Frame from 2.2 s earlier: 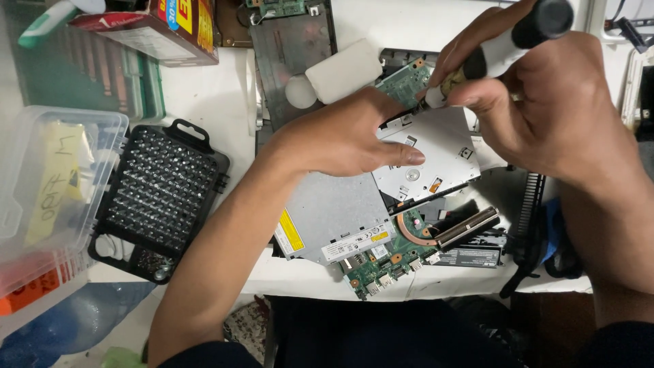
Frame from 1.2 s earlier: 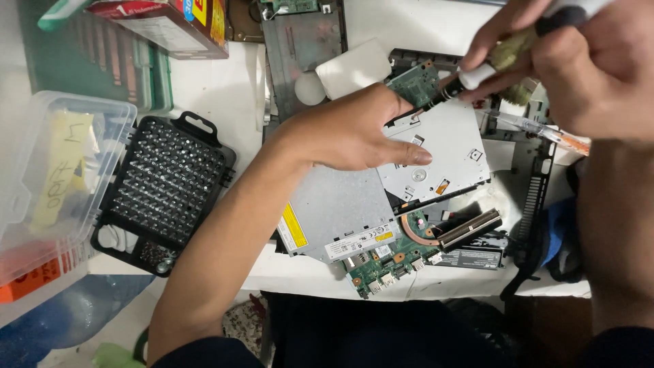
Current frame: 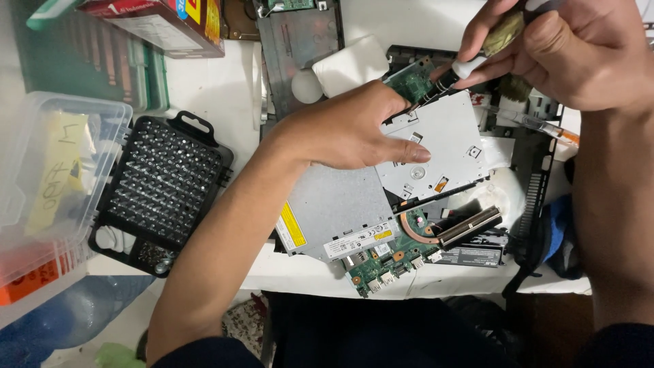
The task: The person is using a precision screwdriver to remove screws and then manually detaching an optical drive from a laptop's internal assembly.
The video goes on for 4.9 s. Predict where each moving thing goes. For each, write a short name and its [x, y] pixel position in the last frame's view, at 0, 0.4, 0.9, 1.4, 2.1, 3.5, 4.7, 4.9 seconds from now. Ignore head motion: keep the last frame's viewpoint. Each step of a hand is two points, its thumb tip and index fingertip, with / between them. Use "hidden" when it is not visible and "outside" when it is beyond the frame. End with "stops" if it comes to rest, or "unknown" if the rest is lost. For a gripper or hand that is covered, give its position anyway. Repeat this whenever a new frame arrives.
black and white precision screwdriver: [503, 36] [509, 38] [509, 31] [524, 21] [525, 20] [534, 18] [525, 21] [516, 18]
left hand: [433, 157]/[408, 150] [432, 158]/[412, 153] [438, 160]/[425, 141] [430, 127]/[418, 107] [427, 114]/[417, 118] [425, 117]/[418, 118] stops
right hand: [536, 25]/[487, 20] [544, 27]/[495, 20] [545, 19]/[500, 9] [560, 16]/[520, 6] [563, 12]/[524, 4] [575, 8]/[536, 0] [564, 13]/[520, 6] [529, 21]/[511, 3]

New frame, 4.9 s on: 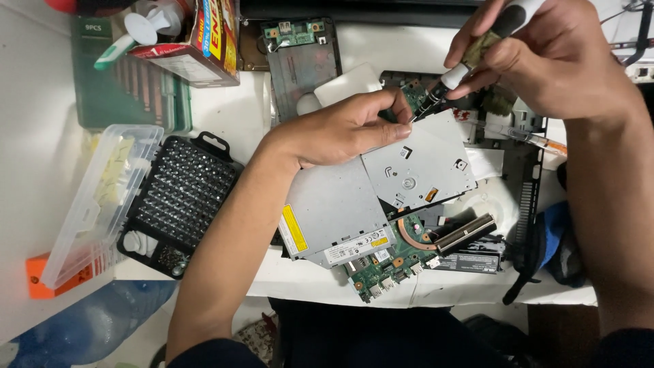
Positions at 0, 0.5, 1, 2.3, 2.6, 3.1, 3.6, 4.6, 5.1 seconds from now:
black and white precision screwdriver: [480, 48] [479, 44] [491, 38] [457, 81] [453, 85] [447, 93] [445, 94] [435, 112] [444, 99]
left hand: [407, 133]/[405, 133] [408, 140]/[408, 132] [407, 148]/[405, 132] [402, 154]/[419, 126] [401, 155]/[418, 133] [402, 153]/[414, 135] [402, 155]/[413, 140] stops
right hand: [490, 50]/[476, 36] [480, 53]/[472, 32] [498, 48]/[479, 37] [419, 103]/[430, 97] [413, 113]/[425, 98] [410, 126]/[421, 100] [408, 139]/[426, 94] [428, 140]/[444, 71] [451, 102]/[428, 76]

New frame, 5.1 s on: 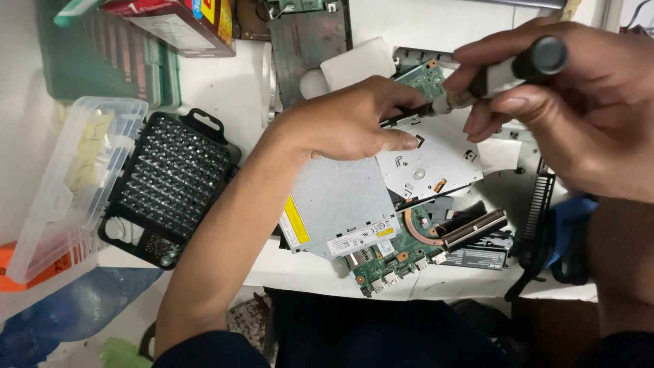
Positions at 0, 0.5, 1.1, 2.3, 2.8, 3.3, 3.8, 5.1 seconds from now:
black and white precision screwdriver: [482, 85] [478, 87] [460, 102] [480, 96] [437, 129] hidden hidden [443, 131]
silver drive tray cover plate: [431, 154] [432, 155] [431, 155] [433, 161] [437, 165] stops
left hand: [421, 146]/[435, 128] [422, 148]/[438, 122] [422, 148]/[440, 128] [418, 155]/[434, 141] [424, 152]/[425, 152] [427, 153]/[445, 138] [426, 151]/[413, 150] [430, 150]/[427, 148]
right hand: [493, 90]/[463, 56] [431, 131]/[494, 45] [447, 139]/[481, 31] [506, 97]/[500, 92] [529, 115]/[528, 148] [545, 90]/[531, 167] [503, 107]/[518, 134] [524, 132]/[507, 127]

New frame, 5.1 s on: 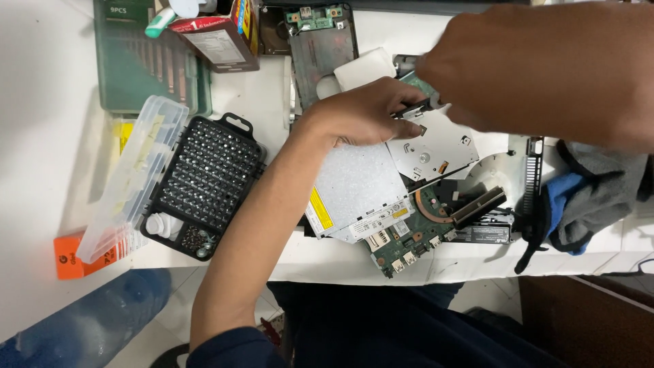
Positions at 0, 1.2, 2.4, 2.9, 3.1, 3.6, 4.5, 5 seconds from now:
left hand: [423, 130]/[420, 129] [425, 128]/[420, 125] [423, 129]/[409, 126] [422, 128]/[411, 127] [420, 129]/[417, 120] [435, 118]/[425, 133] [425, 114]/[416, 133] [401, 121]/[396, 133]
right hand: [498, 93]/[484, 92] [483, 89]/[494, 101] [479, 78]/[476, 93] [457, 88]/[476, 100] [460, 100]/[480, 96] [511, 91]/[512, 132] [498, 93]/[479, 125] [485, 110]/[478, 136]

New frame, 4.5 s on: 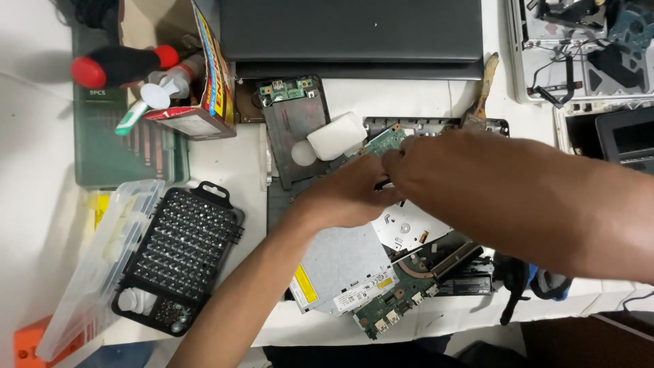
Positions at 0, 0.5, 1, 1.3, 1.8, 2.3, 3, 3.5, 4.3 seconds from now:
gray optical drive with yellow label: [342, 256] [341, 256] [342, 256] [340, 254] [343, 254] [343, 255] [343, 255] [343, 252] [344, 269]
silver drive tray cover plate: [413, 218] [408, 221] [409, 221] [412, 215] [412, 215] [412, 216] [412, 220] [412, 224] [419, 230]
left hand: [400, 187]/[394, 204] [378, 192]/[374, 205] [383, 189]/[387, 202] [407, 183]/[383, 198] [400, 197]/[409, 193] [402, 197]/[413, 182] [402, 199]/[411, 180] [405, 197]/[404, 190] [416, 197]/[397, 211]
right hand: [463, 177]/[449, 204] [454, 190]/[449, 215] [445, 191]/[451, 219] [468, 179]/[442, 199] [473, 187]/[450, 196] [454, 172]/[458, 202] [443, 171]/[451, 204] [427, 183]/[438, 206] [521, 205]/[471, 202]

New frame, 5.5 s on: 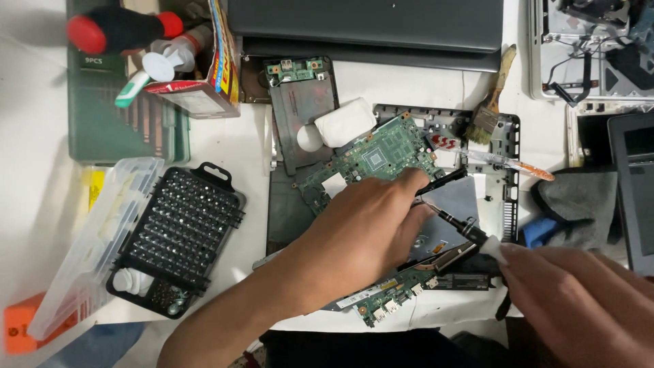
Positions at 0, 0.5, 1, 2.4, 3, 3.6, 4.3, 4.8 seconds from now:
black and white precision screwdriver: [495, 248] [503, 138] [505, 150] [504, 145] [528, 142] [532, 136] [519, 144] [507, 143]
gray optical drive with yellow label: [358, 286] [347, 252] [355, 245] [354, 243] [362, 243] [358, 247] [366, 244] [367, 244]
silver drive tray cover plate: [443, 221] [428, 205] [428, 201] [432, 201] [444, 192] [449, 194] [444, 198] [438, 197]
left hand: [426, 211]/[418, 209] [422, 182]/[413, 169] [423, 178]/[411, 166] [421, 199]/[415, 166] [409, 206]/[410, 164] [410, 181]/[407, 166] [423, 206]/[409, 170] [413, 202]/[409, 174]
right hand: [495, 303]/[498, 248] [497, 148]/[490, 141] [463, 186]/[497, 176] [459, 183]/[494, 173] [470, 175]/[514, 166] [478, 172]/[513, 161] [467, 180]/[513, 170] [460, 180]/[504, 168]

